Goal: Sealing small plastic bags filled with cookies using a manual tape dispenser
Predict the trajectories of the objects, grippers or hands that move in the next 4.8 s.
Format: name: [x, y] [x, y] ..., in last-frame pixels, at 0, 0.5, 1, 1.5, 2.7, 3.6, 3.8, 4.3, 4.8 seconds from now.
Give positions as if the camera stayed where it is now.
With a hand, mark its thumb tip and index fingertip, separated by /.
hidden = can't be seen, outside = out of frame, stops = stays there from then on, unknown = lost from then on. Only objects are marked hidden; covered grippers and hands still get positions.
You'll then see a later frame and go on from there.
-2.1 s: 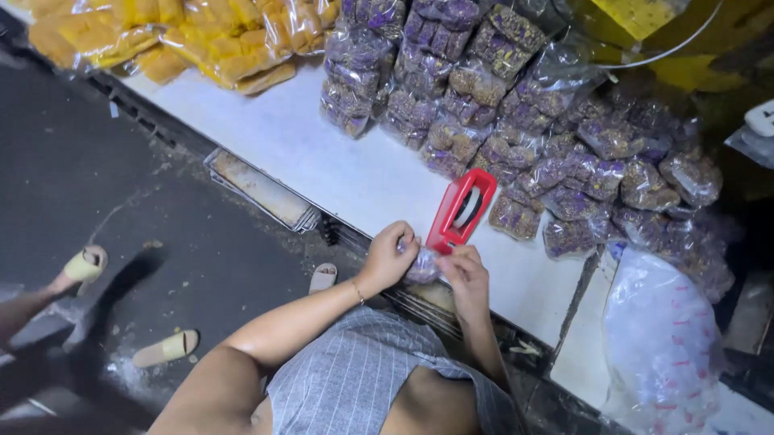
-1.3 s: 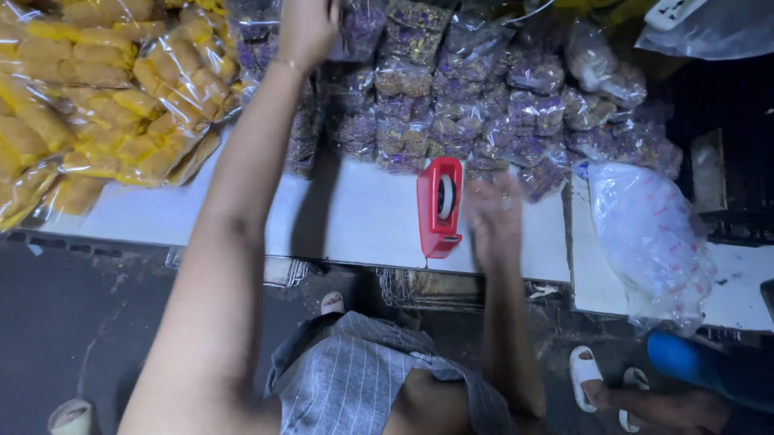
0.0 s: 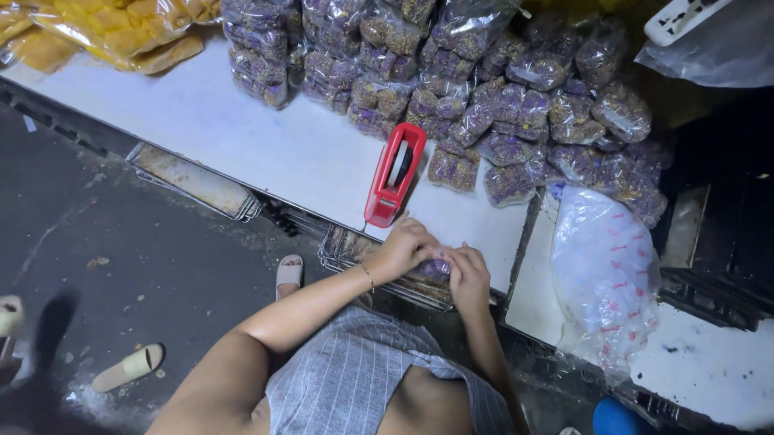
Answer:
clear bag of purple cookies: [433, 267] [401, 272] [360, 235] [357, 224] hidden hidden hidden hidden hidden
clear bag of purple cookies: hidden hidden hidden hidden [508, 138] [349, 244] [362, 246] [441, 256] [413, 263]
left hand: [440, 257]/[436, 252] [414, 245]/[401, 246] [350, 213]/[347, 212] [348, 199]/[345, 203] [427, 158]/[430, 138] [368, 235]/[370, 225] [374, 231]/[380, 230] [442, 255]/[439, 253] [408, 241]/[396, 241]
right hand: [448, 256]/[443, 253] [418, 236]/[417, 253] [377, 208]/[389, 212] [358, 191]/[369, 183] [555, 142]/[554, 146] [371, 229]/[374, 227] [394, 233]/[406, 223] [455, 262]/[450, 255] [412, 226]/[429, 215]

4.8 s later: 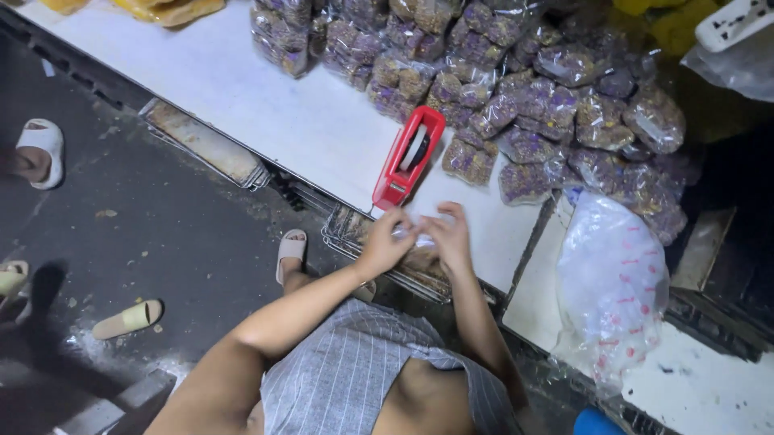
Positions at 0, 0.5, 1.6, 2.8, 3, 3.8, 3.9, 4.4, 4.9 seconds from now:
clear bag of purple cookies: [421, 253] [376, 232] hidden hidden hidden hidden hidden hidden hidden
clear bag of purple cookies: hidden hidden hidden [437, 254] [435, 254] [369, 231] [373, 226] [454, 200] [612, 83]
left hand: [418, 230]/[406, 229] [370, 212]/[358, 214] unknown
right hand: [424, 216]/[443, 206] [400, 211]/[406, 210] [425, 179]/[446, 163] [451, 249]/[453, 246] [456, 247]/[454, 249] [391, 201]/[394, 207] [379, 198]/[381, 200] [446, 180]/[475, 167] [472, 230]/[504, 216]

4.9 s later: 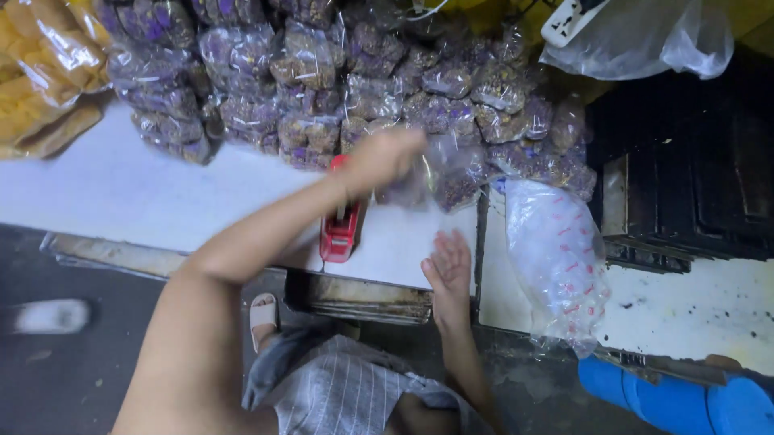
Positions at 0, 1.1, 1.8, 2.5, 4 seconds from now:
clear bag of purple cookies: [417, 179] [407, 283] [307, 284] [354, 243] hidden
clear bag of purple cookies: hidden [370, 134] [370, 134] [370, 134] [396, 301]
left hand: [409, 151]/[422, 143] [409, 284]/[404, 278] [305, 264]/[287, 271] [360, 196]/[356, 195] [408, 291]/[411, 284]
right hand: [424, 261]/[448, 235] [416, 280]/[411, 276] [338, 250]/[346, 253] [348, 250]/[387, 222] [409, 273]/[415, 264]

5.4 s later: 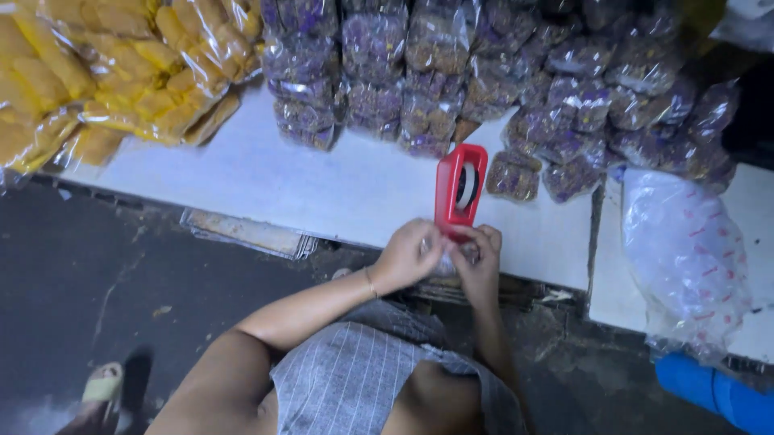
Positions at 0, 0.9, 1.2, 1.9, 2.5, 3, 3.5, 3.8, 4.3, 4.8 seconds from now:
clear bag of purple cookies: [445, 260] [612, 171] hidden hidden hidden hidden hidden hidden hidden hidden
clear bag of purple cookies: hidden [469, 158] [527, 242] [513, 289] [514, 312] [508, 259] [457, 275] [426, 254] [456, 267] [571, 251]
left hand: [444, 241]/[437, 243] [489, 112]/[500, 113] [545, 203]/[542, 202] [536, 250]/[539, 249] [546, 312]/[549, 305] [523, 267]/[518, 261] [462, 265]/[455, 256] [419, 244]/[413, 238] [450, 263]/[444, 262] [414, 109]/[403, 103]
right hand: [451, 243]/[457, 231] [625, 201]/[621, 190] [565, 234]/[555, 232] [545, 271]/[544, 268] [531, 289]/[530, 270] [530, 264]/[525, 262] [477, 238]/[485, 232] [457, 229]/[468, 229] [459, 244]/[467, 233] [602, 253]/[591, 252]

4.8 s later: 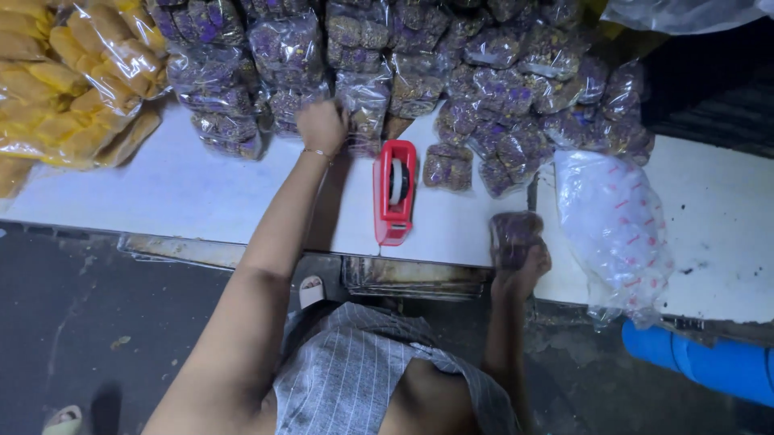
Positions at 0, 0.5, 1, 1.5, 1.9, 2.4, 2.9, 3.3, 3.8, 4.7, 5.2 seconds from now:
clear bag of purple cookies: [514, 239] [524, 221] stops
clear bag of purple cookies: [360, 106] [443, 230] [470, 314] [470, 302] [462, 267] [403, 274] [380, 265] [411, 238] [476, 151] [475, 158] [475, 158]
clear bag of purple cookies: hidden [364, 101] [364, 101] [364, 101] [364, 101] [364, 101] [364, 101] [364, 101] [389, 110] [459, 284] [456, 253]
left hand: [347, 115]/[335, 110] [443, 210]/[433, 207] [478, 294]/[466, 284] [485, 282]/[486, 276] [472, 263]/[467, 249] [400, 263]/[393, 257] [372, 237]/[366, 232] [393, 174]/[398, 167] [377, 104]/[377, 104] [467, 279]/[472, 276] [462, 259]/[458, 253]
right hand: [535, 238]/[526, 238] [445, 239]/[466, 191] [468, 280]/[465, 275] [480, 278]/[487, 260] [480, 258]/[477, 260] [396, 209]/[398, 211] [386, 249]/[388, 246] [400, 242]/[430, 218] [441, 180]/[456, 157] [470, 253]/[475, 244] [470, 255]/[467, 253]

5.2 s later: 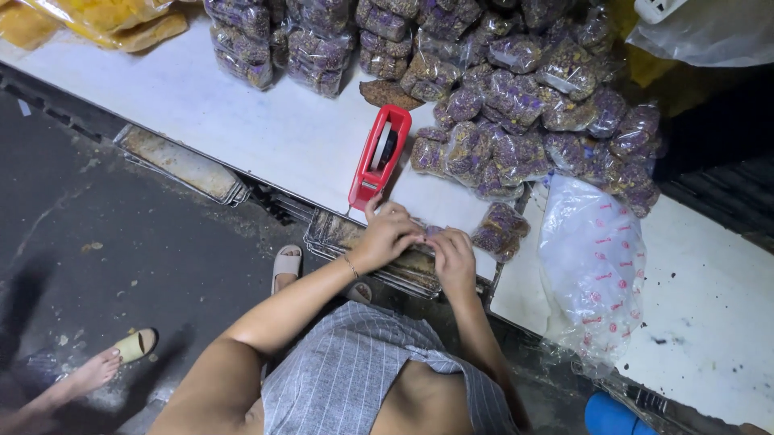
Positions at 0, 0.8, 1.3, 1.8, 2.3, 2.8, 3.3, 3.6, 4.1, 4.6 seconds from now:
clear bag of purple cookies: [423, 240] [348, 224] [347, 204] [498, 136] [463, 174] stops
clear bag of purple cookies: [429, 76] [429, 76] [429, 76] [437, 64] [473, 86] [397, 252] [412, 262] [424, 234] [404, 236] [344, 222]
left hand: [423, 241]/[421, 234] [332, 199]/[317, 200] [314, 168]/[306, 177] [413, 72]/[412, 75] [448, 62]/[441, 65] [416, 225]/[418, 226] [424, 251]/[426, 248] [425, 237]/[426, 219] [400, 221]/[389, 220] [331, 193]/[321, 191]
right hand: [432, 239]/[430, 235] [366, 185]/[374, 186] [328, 167]/[337, 158] [445, 124]/[465, 112] [422, 207]/[435, 197] [414, 241]/[411, 242] [428, 241]/[440, 236] [434, 238]/[427, 231] [417, 196]/[431, 193] [365, 201]/[369, 203]

